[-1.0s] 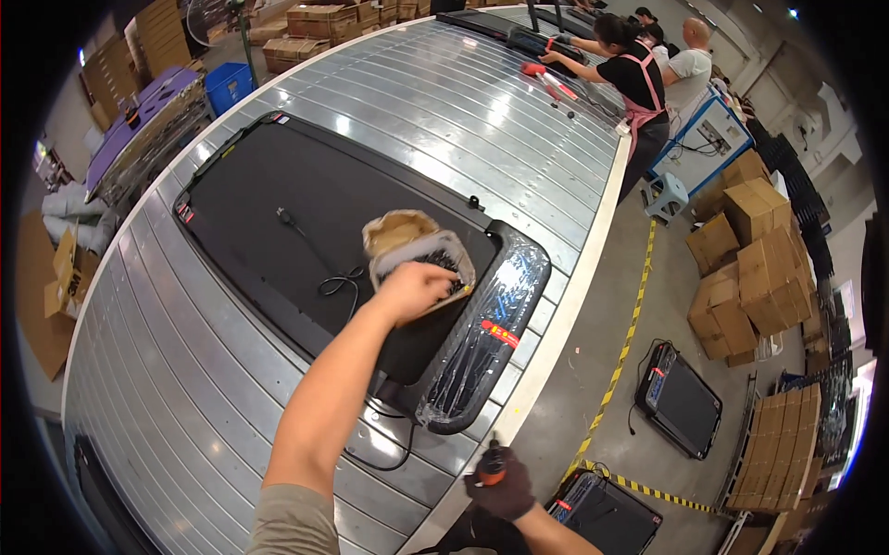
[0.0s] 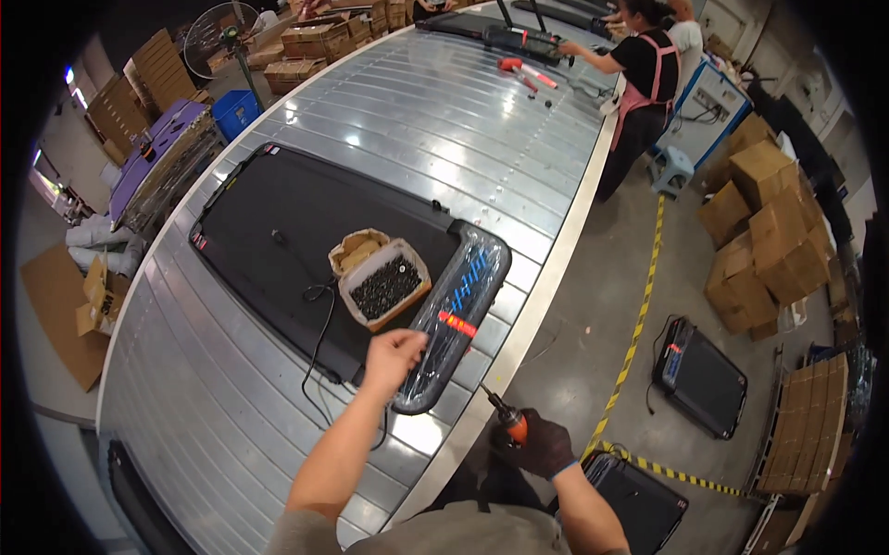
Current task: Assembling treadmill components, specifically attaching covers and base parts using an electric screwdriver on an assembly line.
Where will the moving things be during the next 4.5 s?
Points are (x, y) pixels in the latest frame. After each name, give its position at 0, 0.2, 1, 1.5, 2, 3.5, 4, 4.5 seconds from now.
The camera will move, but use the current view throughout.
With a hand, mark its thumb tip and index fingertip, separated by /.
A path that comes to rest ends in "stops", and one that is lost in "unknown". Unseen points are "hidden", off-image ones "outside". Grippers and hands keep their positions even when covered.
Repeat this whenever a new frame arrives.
orange and black electric screwdriver: (511, 420) (480, 421) (454, 447) (394, 449) (391, 467) (615, 422) (469, 423) (470, 434)
small black screw: hidden (433, 385) (399, 426) (357, 421) hidden hidden hidden hidden
left hand: (421, 338)/(425, 342) (416, 379)/(423, 376) (381, 418)/(388, 419) (348, 414)/(354, 410) (342, 442)/(350, 439) (390, 321)/(386, 317) (409, 388)/(417, 392) (409, 407)/(415, 407)
right hand: (505, 445)/(522, 419) (481, 449)/(492, 416) (465, 473)/(459, 437) (400, 475)/(408, 450) (399, 493)/(403, 466) (620, 441)/(627, 422) (470, 447)/(478, 417) (477, 459)/(481, 430)

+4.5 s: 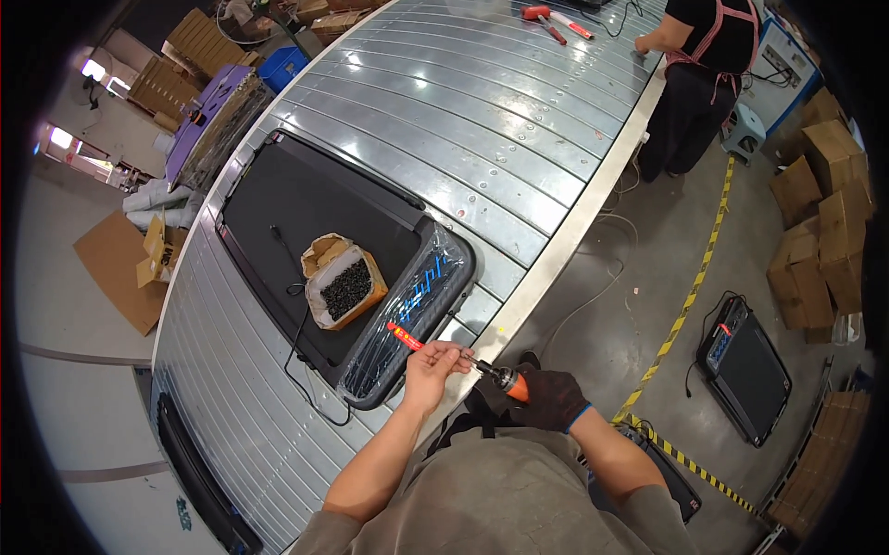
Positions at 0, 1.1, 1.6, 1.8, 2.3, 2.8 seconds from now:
orange and black electric screwdriver: (511, 383) (448, 396) (460, 411) (463, 412) (529, 378) (600, 347)
small black screw: (467, 357) (406, 360) hidden hidden hidden hidden
left hand: (454, 348)/(461, 349) (406, 371)/(394, 351) (419, 372)/(411, 329) (414, 391)/(414, 341) (430, 333)/(421, 318) (432, 314)/(425, 313)
right hand: (514, 409)/(523, 380) (451, 422)/(462, 395) (463, 437)/(473, 408) (465, 435)/(473, 410) (529, 400)/(537, 374) (591, 366)/(607, 344)

